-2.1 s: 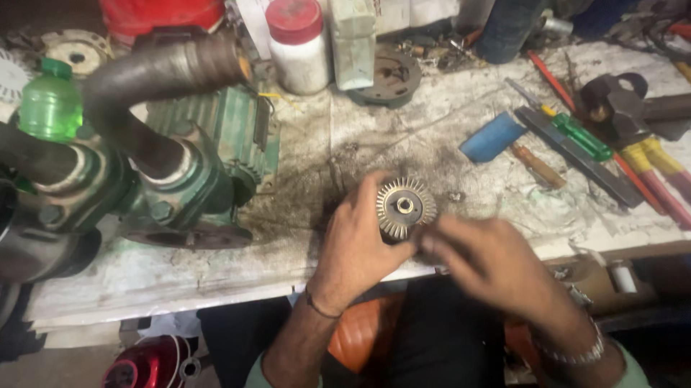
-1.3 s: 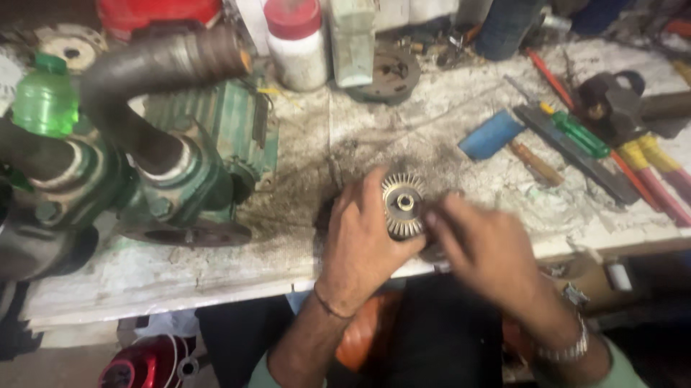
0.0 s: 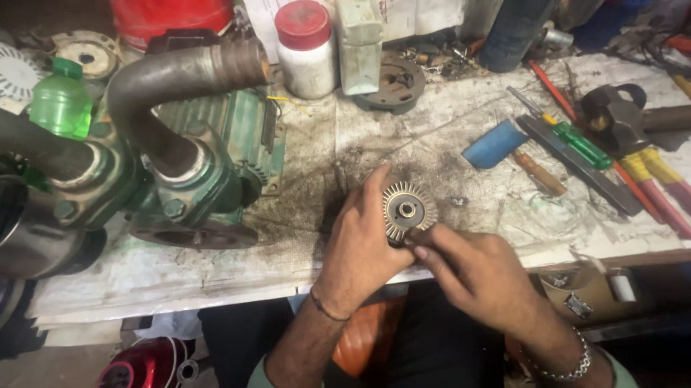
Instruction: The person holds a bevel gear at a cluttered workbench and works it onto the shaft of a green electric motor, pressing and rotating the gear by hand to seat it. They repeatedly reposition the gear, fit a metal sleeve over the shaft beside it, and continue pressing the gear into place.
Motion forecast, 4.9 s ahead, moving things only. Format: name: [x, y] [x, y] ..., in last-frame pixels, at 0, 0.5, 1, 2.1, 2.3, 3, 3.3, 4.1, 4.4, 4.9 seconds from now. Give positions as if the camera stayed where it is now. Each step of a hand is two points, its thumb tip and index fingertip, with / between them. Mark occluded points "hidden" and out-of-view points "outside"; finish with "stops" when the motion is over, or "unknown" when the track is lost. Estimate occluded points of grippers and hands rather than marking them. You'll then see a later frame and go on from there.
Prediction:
right hand: [421, 248]/[416, 233] [420, 242]/[422, 230] [422, 244]/[428, 236] [436, 223]/[443, 216] [425, 242]/[434, 239] [426, 238]/[427, 228] [427, 235]/[431, 225] [438, 219]/[443, 209] [435, 223]/[439, 213] [436, 225]/[437, 215]

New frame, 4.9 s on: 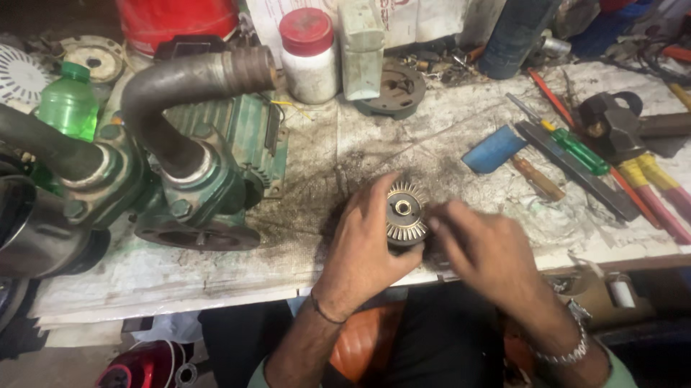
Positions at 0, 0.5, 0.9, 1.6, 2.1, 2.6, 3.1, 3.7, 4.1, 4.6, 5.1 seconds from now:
left hand: [421, 245]/[395, 171] [421, 246]/[388, 171] [422, 246]/[387, 175] [417, 246]/[384, 181] [419, 245]/[386, 182] [422, 248]/[388, 181] [424, 244]/[382, 172] [425, 242]/[387, 173] [422, 242]/[384, 178] stops
right hand: [435, 230]/[436, 220] [433, 234]/[438, 227] [429, 237]/[434, 231] [421, 251]/[417, 235] [428, 250]/[418, 236] [425, 245]/[423, 236] [425, 244]/[433, 241] [438, 227]/[437, 216] [427, 240]/[425, 233] [422, 236]/[428, 232] [431, 235]/[438, 232]

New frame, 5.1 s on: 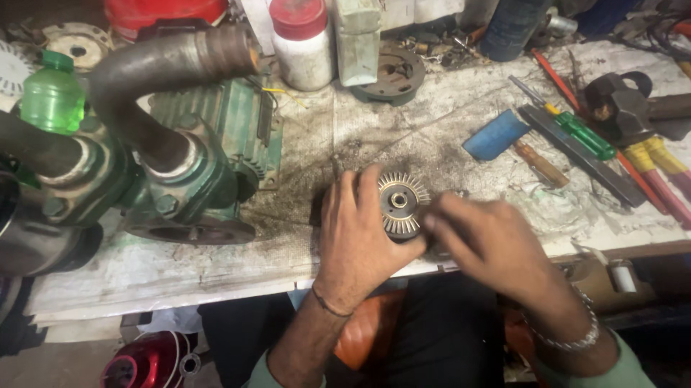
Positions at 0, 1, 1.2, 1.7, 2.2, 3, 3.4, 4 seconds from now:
right hand: [431, 223]/[439, 221] [429, 212]/[434, 205] [420, 230]/[422, 220] [419, 230]/[419, 221] [417, 239]/[413, 225] [413, 242]/[413, 233] [424, 223]/[425, 212] [417, 235]/[417, 228]

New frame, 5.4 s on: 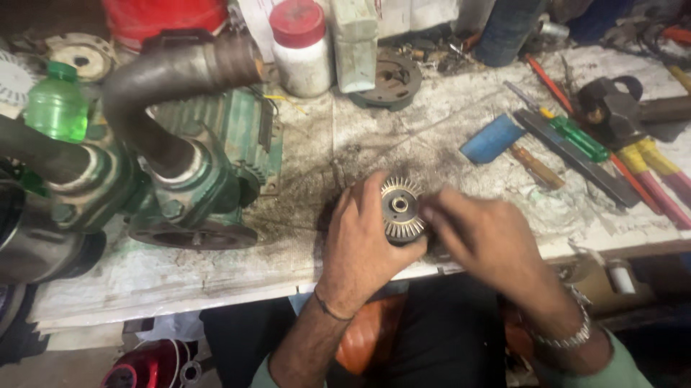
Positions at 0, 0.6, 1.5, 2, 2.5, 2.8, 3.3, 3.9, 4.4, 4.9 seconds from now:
right hand: [430, 218]/[431, 210] [415, 249]/[409, 239] [428, 220]/[432, 210] [426, 220]/[433, 212] [428, 221]/[434, 214] [426, 219]/[433, 210] [423, 230]/[430, 223] [422, 233]/[427, 226] [421, 234]/[419, 227] [427, 229]/[421, 214]

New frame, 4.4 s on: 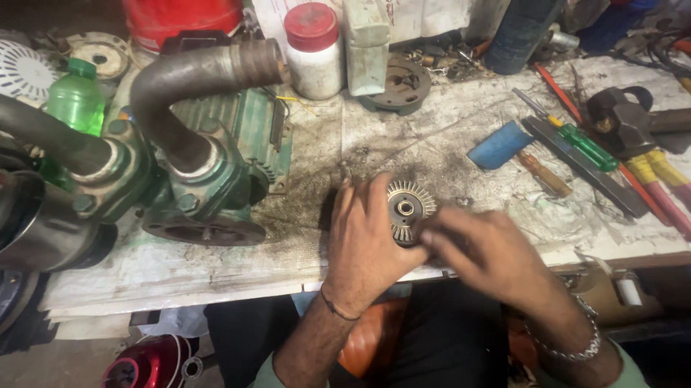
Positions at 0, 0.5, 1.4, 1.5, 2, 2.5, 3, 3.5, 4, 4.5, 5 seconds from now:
right hand: [426, 237]/[424, 230] [433, 233]/[426, 218] [432, 224]/[435, 213] [426, 238]/[430, 231] [427, 242]/[425, 232] [425, 244]/[422, 229] [423, 246]/[423, 232] [426, 248]/[418, 235] [427, 249]/[420, 234] [430, 246]/[427, 235] [424, 253]/[414, 237]

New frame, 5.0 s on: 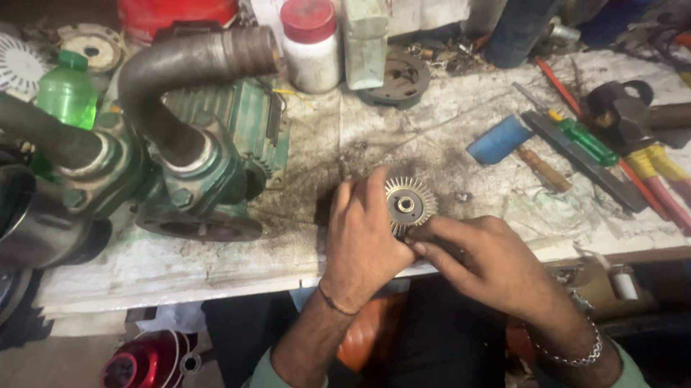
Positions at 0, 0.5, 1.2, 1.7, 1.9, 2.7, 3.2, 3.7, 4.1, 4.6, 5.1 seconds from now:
right hand: [423, 248]/[413, 232] [423, 243]/[413, 226] [427, 234]/[423, 220] [425, 239]/[421, 225] [428, 236]/[421, 224] [425, 243]/[422, 227] [422, 242]/[420, 231] [425, 235]/[428, 224] [436, 216]/[443, 207] [433, 216]/[437, 205] [427, 224]/[432, 215]

